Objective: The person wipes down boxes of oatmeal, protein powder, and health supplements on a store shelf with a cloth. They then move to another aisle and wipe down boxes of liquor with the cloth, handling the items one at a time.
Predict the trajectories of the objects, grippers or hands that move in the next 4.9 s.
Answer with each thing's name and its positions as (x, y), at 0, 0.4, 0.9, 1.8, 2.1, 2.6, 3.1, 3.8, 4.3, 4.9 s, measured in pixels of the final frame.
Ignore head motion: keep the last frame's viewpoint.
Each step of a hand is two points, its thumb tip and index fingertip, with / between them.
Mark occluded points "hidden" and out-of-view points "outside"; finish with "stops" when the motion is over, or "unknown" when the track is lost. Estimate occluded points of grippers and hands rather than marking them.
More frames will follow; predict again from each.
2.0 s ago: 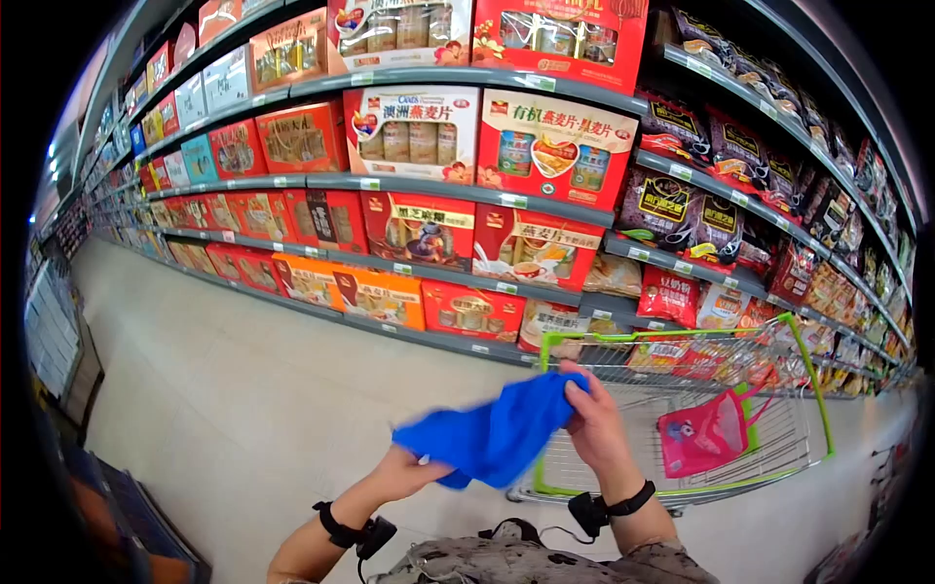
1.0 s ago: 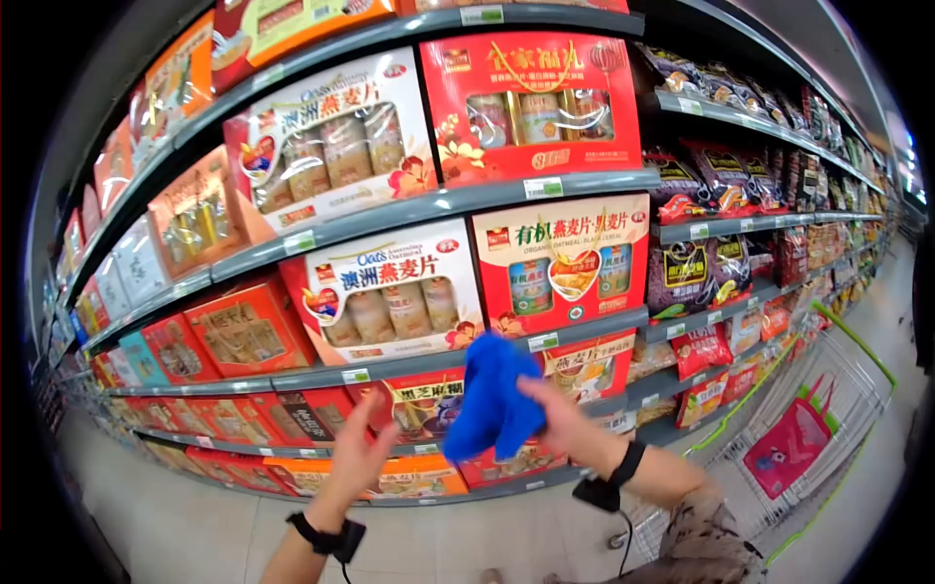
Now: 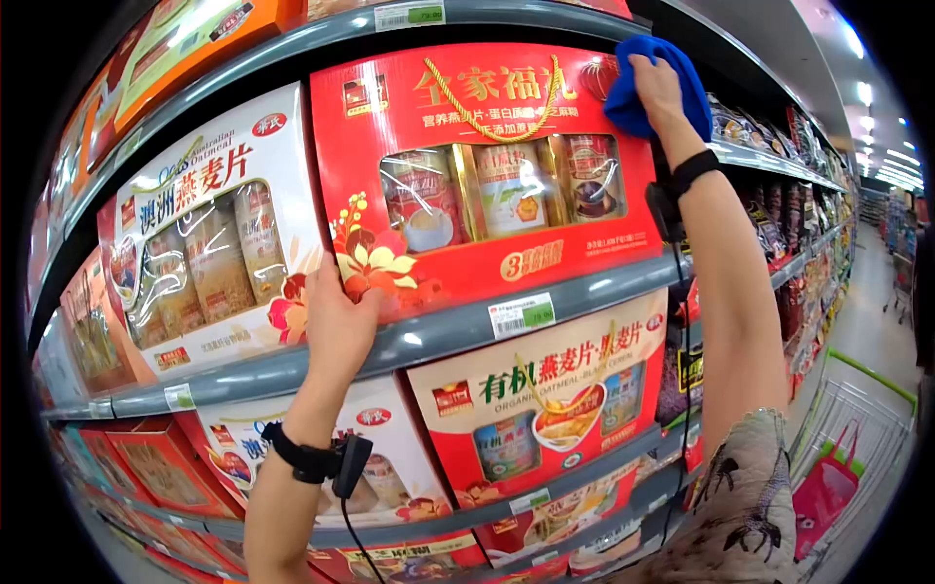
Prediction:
blue cloth: (650, 88) (443, 67) (499, 75) (602, 223) (633, 226) (335, 116) (328, 267) (700, 258) (582, 339) (619, 332)
left hand: (377, 287)/(334, 251) (373, 286)/(334, 253) (382, 296)/(332, 255) (376, 282)/(351, 249) (373, 280)/(351, 251) (350, 277)/(340, 254) (305, 269)/(341, 256) (361, 304)/(321, 277) (456, 426)/(413, 397) (457, 425)/(413, 392)
right hand: (633, 47)/(639, 58) (402, 116)/(398, 109) (537, 112)/(515, 86) (611, 256)/(602, 243) (616, 261)/(604, 231) (357, 138)/(333, 126) (376, 291)/(345, 282) (691, 264)/(701, 240) (558, 351)/(558, 314) (627, 295)/(634, 282)

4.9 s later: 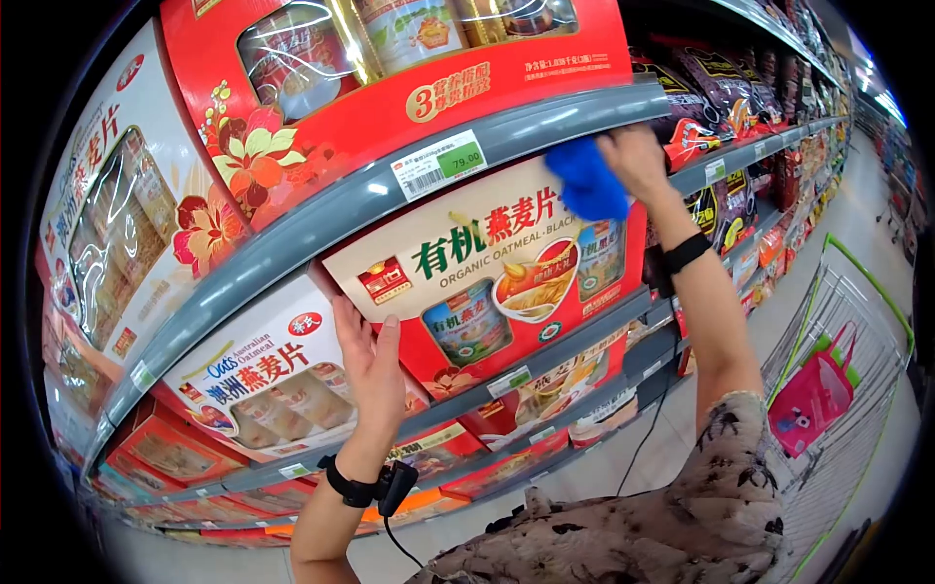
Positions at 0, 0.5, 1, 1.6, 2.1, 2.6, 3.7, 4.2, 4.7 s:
blue cloth: (589, 178) (410, 258) (444, 367) (577, 177) (563, 349) (627, 184) (420, 457) (317, 319) (195, 394)
left hand: (392, 316)/(341, 286) (359, 310)/(342, 288) (402, 342)/(336, 293) (399, 266)/(360, 218) (399, 269)/(362, 221) (399, 267)/(360, 221) (385, 359)/(372, 313) (185, 412)/(174, 404) (172, 414)/(176, 394)
right hand: (594, 133)/(602, 119) (403, 260)/(389, 210) (484, 381)/(462, 375) (584, 195)/(594, 158) (586, 357)/(567, 349) (620, 207)/(636, 176) (426, 460)/(415, 449) (301, 331)/(310, 305) (199, 424)/(191, 407)

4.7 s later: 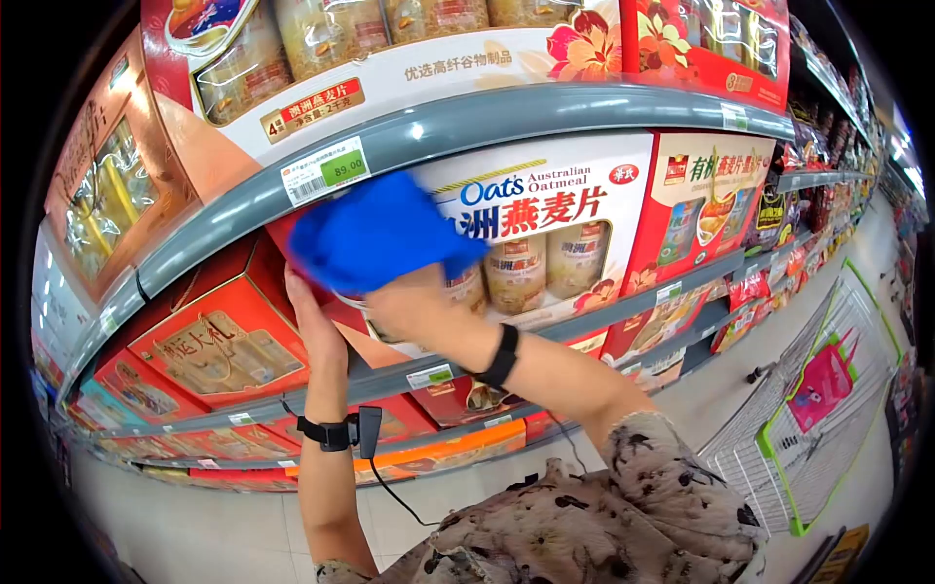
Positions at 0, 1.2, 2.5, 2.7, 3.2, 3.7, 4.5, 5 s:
blue cloth: (377, 237) (586, 317) (306, 277) (358, 344) (455, 435) (444, 378) outside (158, 24)
left hand: (294, 271)/(293, 250) (314, 271)/(303, 267) (358, 340)/(337, 318) (334, 353)/(336, 338) (388, 388)/(371, 364) (441, 362)/(404, 314) (215, 146)/(178, 124) (214, 154)/(169, 129)
right hand: (365, 282)/(354, 257) (558, 318)/(564, 308) (322, 294)/(297, 270) (376, 362)/(355, 345) (420, 428)/(414, 419) (461, 390)/(438, 333) unknown

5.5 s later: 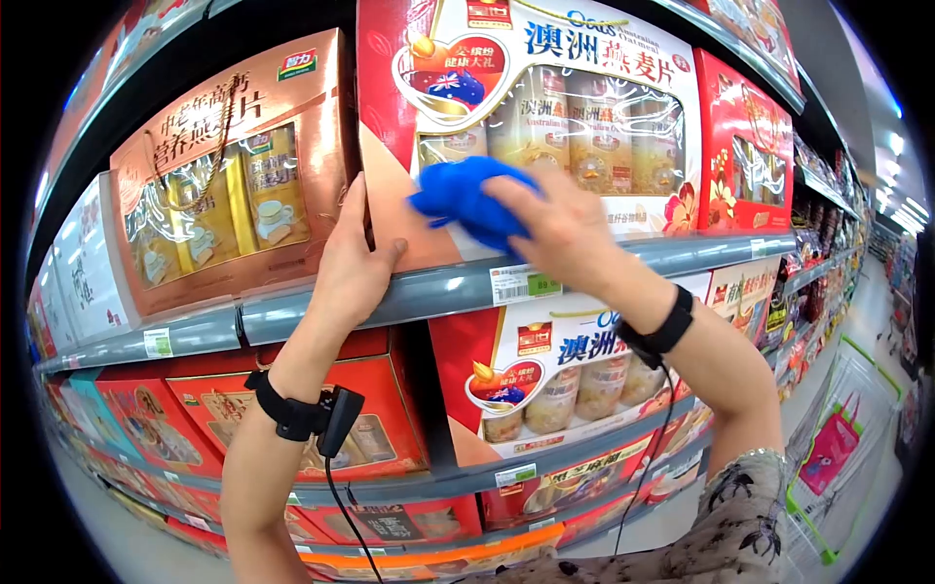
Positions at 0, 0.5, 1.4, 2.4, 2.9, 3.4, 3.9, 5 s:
blue cloth: (470, 199) (690, 188) (398, 406) (281, 53) (102, 171) (134, 260) (207, 288) (299, 299)
left hand: (391, 236)/(364, 169) (389, 234)/(360, 169) (390, 423)/(365, 346) (157, 297)/(131, 272) (156, 307)/(132, 279) (131, 313)/(122, 295) (147, 309)/(138, 290) (144, 320)/(146, 307)
right hand: (513, 229)/(489, 183) (699, 204)/(714, 178) (378, 470)/(388, 360) (270, 46)/(289, 7) (104, 170)/(108, 156) (134, 296)/(125, 290) (227, 293)/(206, 284) (311, 311)/(300, 252)

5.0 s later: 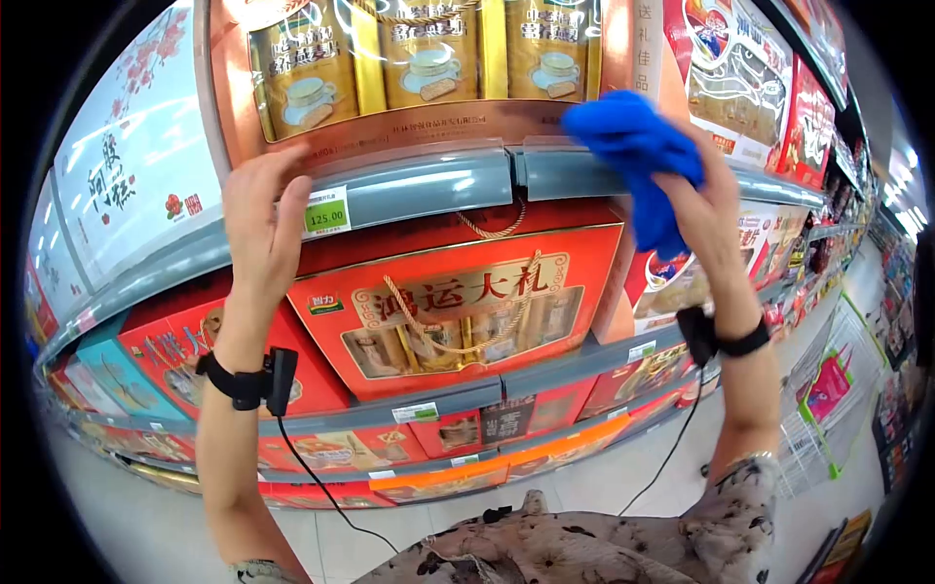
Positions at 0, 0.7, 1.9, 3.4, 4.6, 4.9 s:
blue cloth: (638, 158) (448, 248) (512, 228) (480, 385) (358, 419) (244, 312)
left hand: (302, 173)/(301, 156) (345, 296)/(314, 264) (320, 296)/(291, 262) (343, 281)/(319, 257) (257, 380)/(245, 337) (134, 336)/(113, 315)
right hand: (659, 171)/(662, 119) (439, 271)/(449, 241) (500, 229)/(511, 216) (477, 396)/(468, 374) (373, 416)/(355, 392) (242, 301)/(243, 243)

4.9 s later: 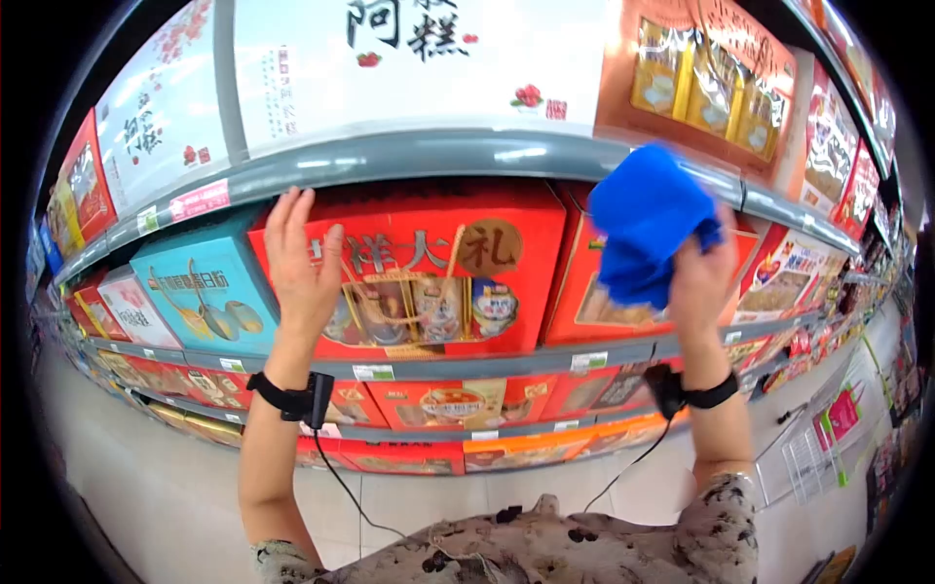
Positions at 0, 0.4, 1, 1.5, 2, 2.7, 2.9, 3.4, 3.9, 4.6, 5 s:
blue cloth: (650, 222) outside (397, 65) outside (262, 43) outside (414, 65) (460, 247) (434, 199) (416, 193) (521, 292)
left hand: (334, 223)/(309, 186) (267, 107)/(229, 102) (276, 74)/(256, 83) (279, 91)/(256, 82) (274, 101)/(263, 87) (283, 139)/(240, 101) (278, 130)/(246, 103) (257, 275)/(230, 232) (279, 265)/(254, 221) (278, 257)/(259, 218) (290, 257)/(262, 215)
right hand: (669, 213)/(688, 175) outside (442, 65)/(405, 41) outside (247, 86)/(226, 79) outside (464, 83)/(436, 47) (495, 265)/(493, 219) (409, 212)/(420, 197) (430, 194)/(440, 171) (517, 312)/(523, 289)

